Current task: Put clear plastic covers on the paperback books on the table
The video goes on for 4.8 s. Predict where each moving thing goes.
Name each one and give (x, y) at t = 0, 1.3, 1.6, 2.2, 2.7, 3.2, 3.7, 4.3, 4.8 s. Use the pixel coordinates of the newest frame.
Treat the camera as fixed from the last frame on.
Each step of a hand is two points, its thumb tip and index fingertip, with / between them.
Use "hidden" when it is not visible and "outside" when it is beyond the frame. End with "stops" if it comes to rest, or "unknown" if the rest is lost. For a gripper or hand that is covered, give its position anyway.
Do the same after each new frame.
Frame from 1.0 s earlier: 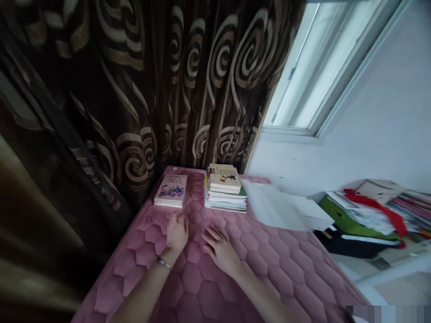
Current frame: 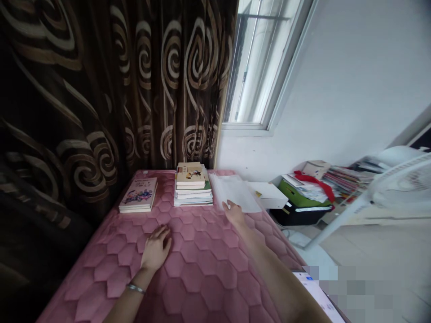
clear plastic book cover: (233, 192) (205, 254) (199, 255) (197, 252) (181, 253) (181, 266) (190, 265) (186, 257) (182, 261)
left hand: (168, 238)/(171, 230) (165, 238)/(170, 233) (175, 246)/(183, 242) (216, 268)/(217, 254) (142, 281)/(143, 280) (138, 289)/(139, 278) (205, 292)/(201, 260) (171, 278)/(173, 256) (171, 279)/(174, 257)
right hand: (224, 202)/(227, 201) (197, 287)/(188, 290) (223, 260)/(216, 254) (226, 250)/(218, 243) (211, 254)/(211, 249) (226, 259)/(227, 270) (231, 261)/(232, 268) (221, 241)/(223, 241) (195, 190)/(194, 178)

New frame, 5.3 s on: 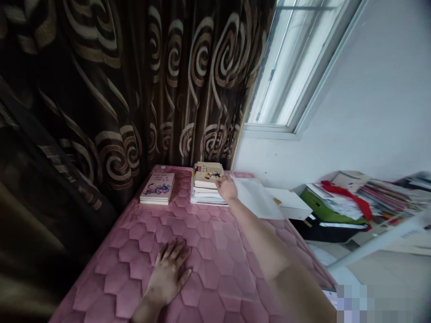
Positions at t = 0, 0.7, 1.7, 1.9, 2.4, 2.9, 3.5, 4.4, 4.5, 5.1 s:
cream illustrated paperback book: (209, 173) (208, 181) (223, 234) (228, 251) (229, 255) (229, 257) (227, 256) (226, 257) (227, 258) (224, 277)
left hand: (188, 269)/(191, 249) (189, 271)/(191, 250) (188, 269)/(191, 250) (201, 279)/(203, 253) (204, 297)/(207, 256) (205, 297)/(207, 260) (203, 293)/(206, 260) (210, 285)/(207, 255) (210, 284)/(207, 256) (204, 258)/(199, 244)

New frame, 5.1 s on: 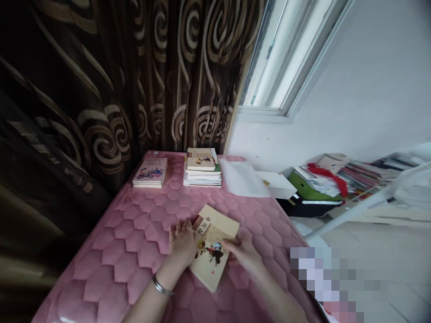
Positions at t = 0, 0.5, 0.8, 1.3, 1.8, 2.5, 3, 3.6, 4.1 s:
clear plastic book cover: (193, 230) (192, 232) (196, 232) (194, 232) (201, 237) (201, 247) (200, 249) stops
cream illustrated paperback book: (211, 246) (198, 254) (198, 254) (197, 253) (203, 252) (204, 253) (202, 252) stops
left hand: (195, 232)/(190, 221) (194, 232)/(194, 222) (196, 233)/(195, 220) (165, 236)/(163, 227) (174, 230)/(174, 224) (169, 244)/(174, 242) (168, 243)/(171, 237) (175, 221)/(177, 222) (176, 223)/(178, 223)
right hand: (220, 241)/(222, 238) (213, 284)/(213, 295) (221, 216)/(219, 217) (214, 214)/(214, 220) (225, 217)/(224, 225) (226, 233)/(226, 227) (225, 234)/(224, 225) (196, 277)/(188, 264) (200, 273)/(196, 270)

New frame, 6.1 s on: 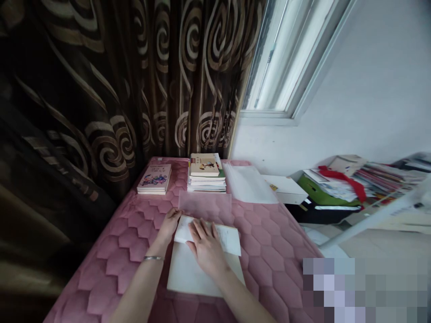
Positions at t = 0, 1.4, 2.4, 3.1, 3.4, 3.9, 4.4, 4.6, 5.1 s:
left hand: (183, 212)/(183, 213) (183, 220)/(181, 215) (182, 226)/(179, 223) stops
right hand: (190, 240)/(188, 224) (225, 218)/(228, 210) (229, 220)/(226, 222) (231, 221)/(231, 221) (230, 220)/(228, 223) (228, 220)/(228, 229) (230, 222)/(235, 231) (231, 225)/(232, 234) (230, 224)/(233, 234)

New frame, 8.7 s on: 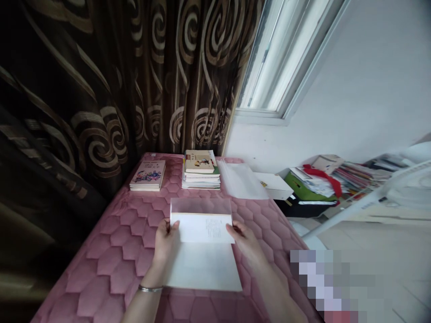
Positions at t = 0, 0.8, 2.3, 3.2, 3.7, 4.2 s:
right hand: (226, 224)/(226, 228) (227, 224)/(225, 231) (228, 227)/(229, 237) (228, 224)/(228, 236) (228, 227)/(232, 238) (228, 223)/(227, 234)

